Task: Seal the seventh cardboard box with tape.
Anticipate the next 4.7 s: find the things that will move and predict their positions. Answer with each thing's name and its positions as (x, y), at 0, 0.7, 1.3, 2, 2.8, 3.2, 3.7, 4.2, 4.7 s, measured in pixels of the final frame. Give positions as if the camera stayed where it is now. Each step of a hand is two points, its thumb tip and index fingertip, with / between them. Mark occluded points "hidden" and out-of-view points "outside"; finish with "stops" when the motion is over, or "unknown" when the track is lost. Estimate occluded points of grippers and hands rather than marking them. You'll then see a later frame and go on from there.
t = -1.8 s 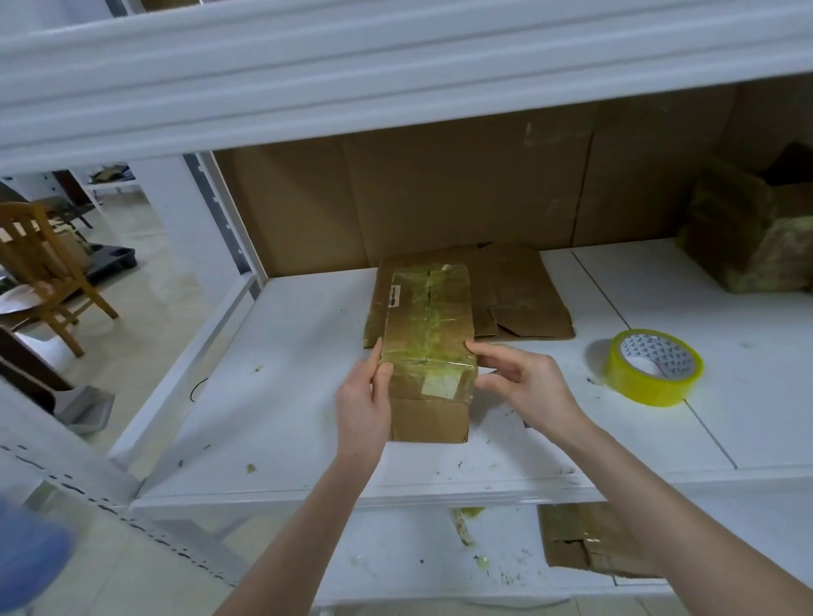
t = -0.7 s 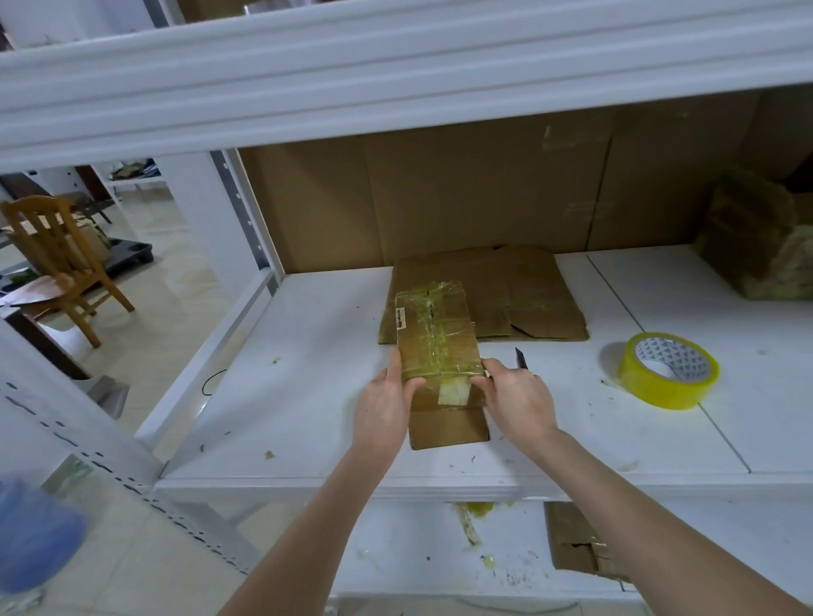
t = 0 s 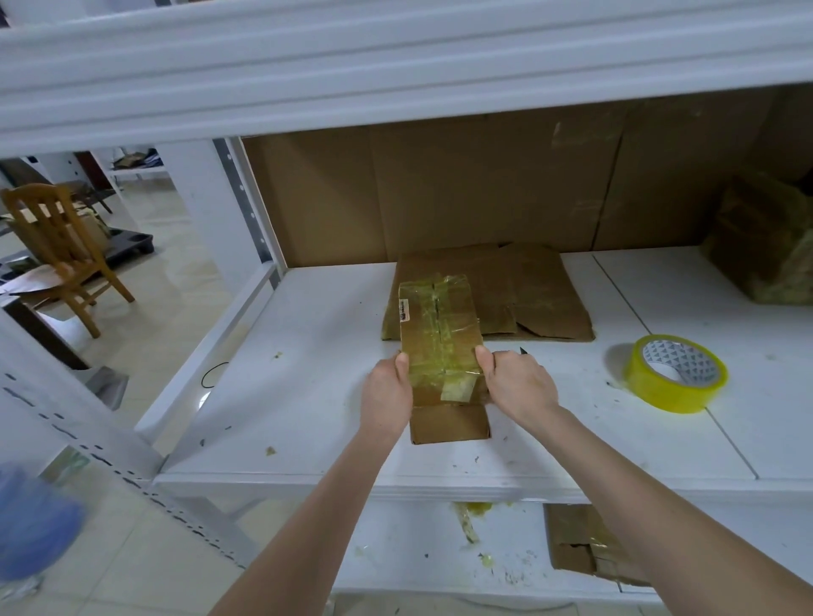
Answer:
small taped cardboard box: (442, 353) (440, 350) (412, 350) (387, 356) (404, 279) (426, 337) (417, 352) stops
yellow tape roll: (677, 372) (677, 372) (677, 372) (677, 372) (677, 372) (677, 372) (677, 372) (677, 372) (609, 338)
left hand: (396, 351)/(403, 368) (429, 352)/(406, 341) (414, 378)/(404, 287) (358, 352)/(341, 322) (414, 310)/(352, 248) (429, 365)/(386, 308) (414, 364)/(431, 334) (419, 375)/(415, 335) (414, 357)/(425, 333)
right hand: (482, 340)/(493, 385) (468, 372)/(485, 386) (480, 326)/(482, 317) (413, 362)/(423, 326) (420, 320)/(457, 279) (451, 362)/(461, 317) (445, 372)/(445, 335) (520, 339)/(521, 318) (603, 352)/(604, 328)

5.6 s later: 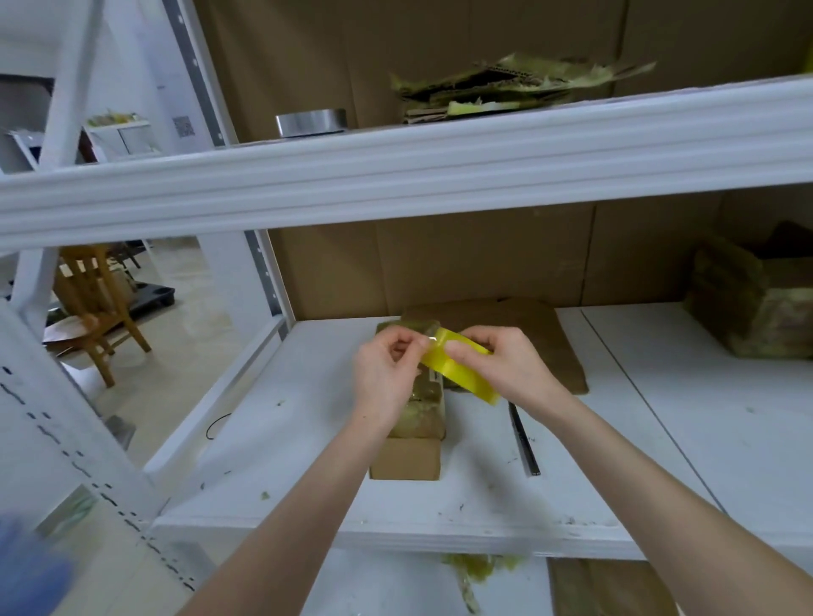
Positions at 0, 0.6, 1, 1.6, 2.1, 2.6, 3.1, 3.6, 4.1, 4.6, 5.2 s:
small taped cardboard box: (414, 409) (414, 409) (414, 409) (414, 409) (414, 409) (402, 389) (402, 391) (399, 382) (403, 381) stops
yellow tape roll: (461, 365) (486, 383) (478, 399) (461, 399) (446, 393) (448, 404) (450, 401) (458, 404) (474, 423) (474, 423) (466, 412)
slim metal utility knife: (523, 438) (523, 438) (523, 438) (523, 438) (523, 438) (523, 438) (523, 438) (523, 438) (542, 406) (439, 371) (425, 374)
left hand: (422, 339)/(426, 343) (337, 354)/(346, 358) (320, 394)/(328, 396) (340, 403)/(344, 407) (360, 397)/(366, 408) (359, 399)/(376, 388) (386, 405)/(381, 369) (416, 424)/(424, 392) (413, 429)/(420, 381) (441, 370)/(446, 392) (409, 388)/(408, 392)
right hand: (441, 344)/(447, 357) (452, 371)/(485, 381) (459, 380)/(473, 384) (458, 384)/(467, 382) (446, 384)/(455, 380) (446, 391)/(451, 388) (445, 390)/(450, 391) (481, 376)/(481, 391) (547, 419)/(542, 432) (439, 403)/(444, 415) (452, 401)/(458, 399)

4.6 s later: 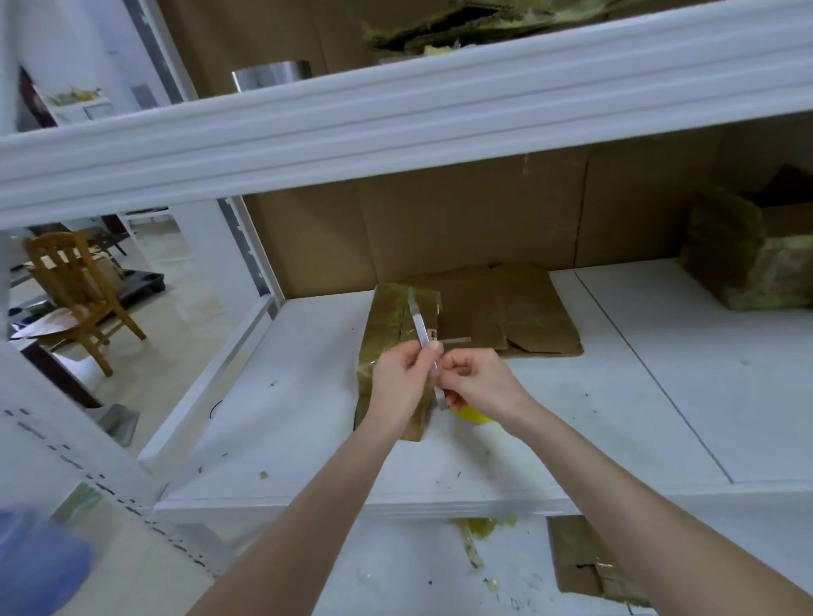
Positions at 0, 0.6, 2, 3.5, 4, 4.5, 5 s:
small taped cardboard box: (394, 345) (394, 345) (394, 345) (394, 345) (394, 345) (394, 345) (374, 354)
yellow tape roll: (470, 406) (459, 382) (476, 374) (544, 359) (569, 378) (588, 385) (588, 385)
slim metal utility knife: (424, 343) (412, 349) (441, 368) (476, 419) (475, 412) (445, 406) (461, 369)
left hand: (431, 342)/(438, 363) (401, 361)/(400, 365) (417, 399)/(435, 359) (519, 336)/(520, 339) (480, 338)/(478, 352) (353, 384)/(357, 350) (336, 364)/(341, 335)
right hand: (431, 375)/(436, 387) (444, 372)/(451, 369) (460, 346)/(458, 357) (532, 337)/(534, 325) (555, 379)/(555, 362) (451, 403)/(454, 394) (465, 361)/(465, 352)

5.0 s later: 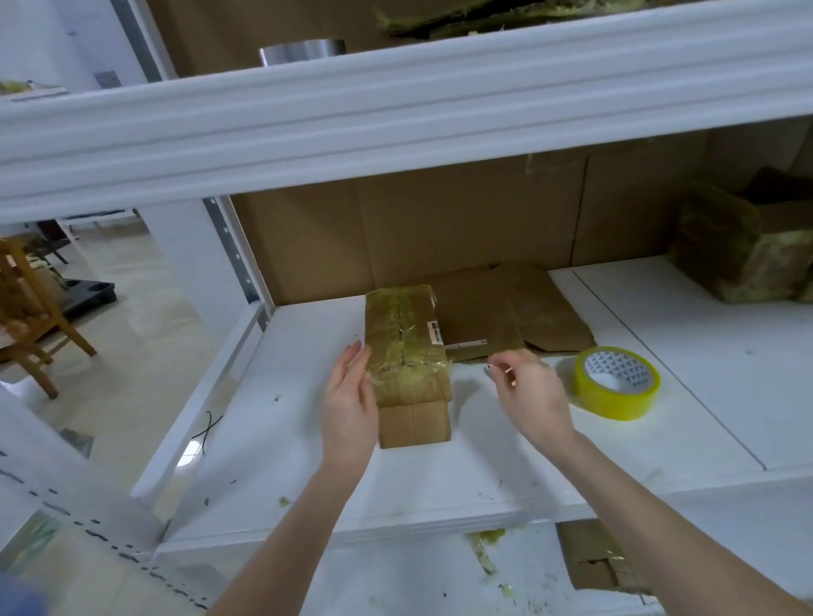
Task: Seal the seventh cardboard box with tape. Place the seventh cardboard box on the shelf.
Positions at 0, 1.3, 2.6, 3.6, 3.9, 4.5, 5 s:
small taped cardboard box: (406, 361) (409, 379) (411, 379) (410, 377) (409, 372) (412, 311) (595, 252)
slim metal utility knife: (493, 372) (522, 401) stops
left hand: (361, 373)/(364, 342) (401, 399)/(366, 362) (358, 411)/(370, 379) (372, 397)/(362, 364) (383, 398)/(349, 372) (371, 349)/(369, 322) (542, 292)/(562, 239)
right hand: (497, 363)/(493, 354) (413, 393)/(444, 367) (448, 385)/(447, 375) (438, 386)/(440, 372) (431, 405)/(455, 366) (422, 336)/(438, 342) (749, 201)/(653, 249)

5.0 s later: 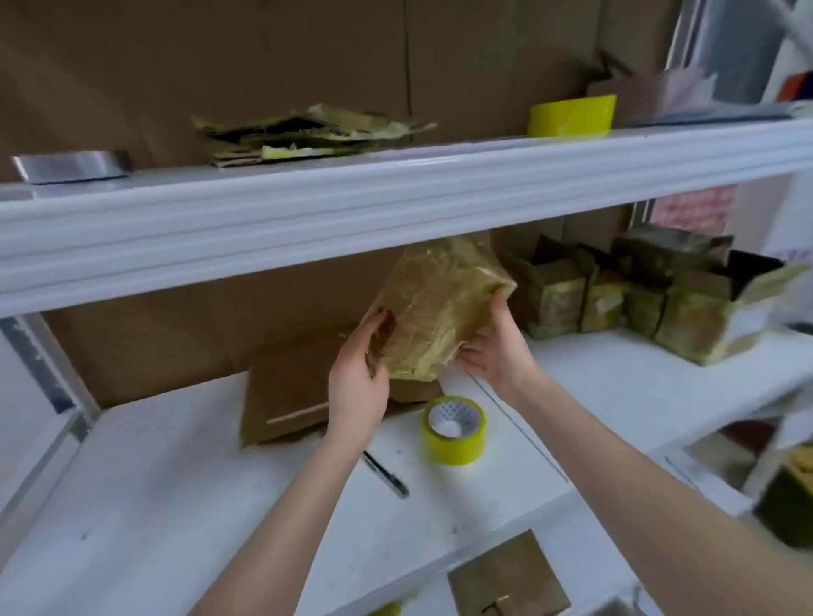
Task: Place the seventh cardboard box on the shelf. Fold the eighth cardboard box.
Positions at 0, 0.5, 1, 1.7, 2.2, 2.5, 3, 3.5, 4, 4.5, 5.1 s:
small taped cardboard box: (434, 311) (597, 325) (626, 338) (600, 342) stops
slim metal utility knife: (385, 474) (385, 474) (385, 474) (385, 474) (385, 474) (367, 459) (223, 486) (176, 524) (130, 562) stops
larger cardboard box with white label strip: (311, 387) (311, 387) (311, 387) (311, 387) (311, 387) (311, 387) (311, 387) (311, 387) (311, 387) (347, 370) (309, 330)
left hand: (373, 360)/(382, 311) (590, 332)/(608, 303) (629, 342)/(604, 321) (450, 398)/(440, 377) (313, 425)/(309, 411) (303, 429)/(307, 428) (231, 484)/(232, 500) (162, 517)/(145, 489) (324, 432)/(323, 412) (272, 394)/(239, 399) (205, 360)/(205, 357)
right hand: (498, 275)/(461, 310) (680, 299)/(648, 319) (666, 343)/(662, 336) (488, 365)/(477, 352) (357, 435)/(376, 417) (360, 443)/(367, 446) (246, 458)/(248, 473) (233, 479)/(241, 476) (425, 438)/(421, 419) (409, 372)/(429, 362) (382, 316)/(405, 339)

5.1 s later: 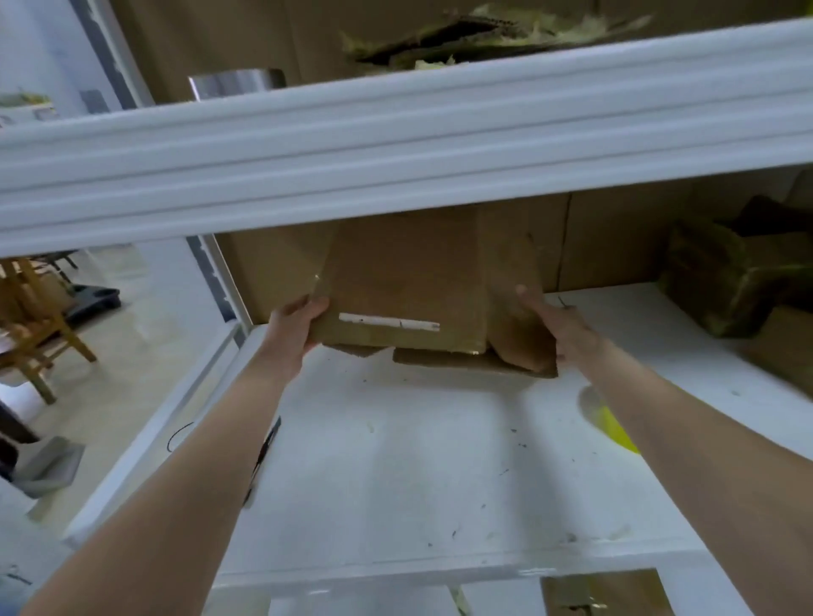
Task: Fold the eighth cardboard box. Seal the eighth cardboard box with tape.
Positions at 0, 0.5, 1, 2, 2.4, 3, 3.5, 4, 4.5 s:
larger cardboard box with white label strip: (429, 286) (408, 343) (407, 358) (430, 380) (433, 383) (435, 392) (442, 389) stops
left hand: (329, 301)/(329, 298) (334, 371)/(307, 340) (329, 326)/(261, 267) (348, 330)/(348, 320) (354, 315)/(288, 256) (372, 326)/(363, 283) (392, 318)/(354, 274) (428, 314)/(411, 260) (451, 351)/(431, 274)
right hand: (513, 281)/(533, 309) (494, 360)/(540, 312) (529, 289)/(583, 246) (529, 311)/(522, 297) (517, 306)/(552, 261) (514, 301)/(514, 265) (482, 345)/(506, 273) (477, 343)/(493, 276) (474, 340)/(491, 278)

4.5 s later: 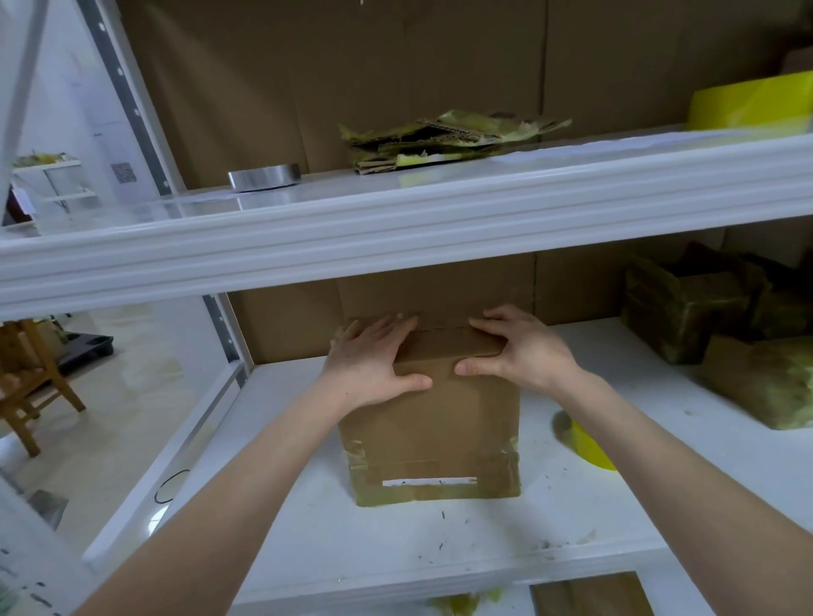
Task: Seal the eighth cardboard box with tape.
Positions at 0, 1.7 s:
left hand: (434, 375)/(417, 312) (363, 270)/(373, 285)

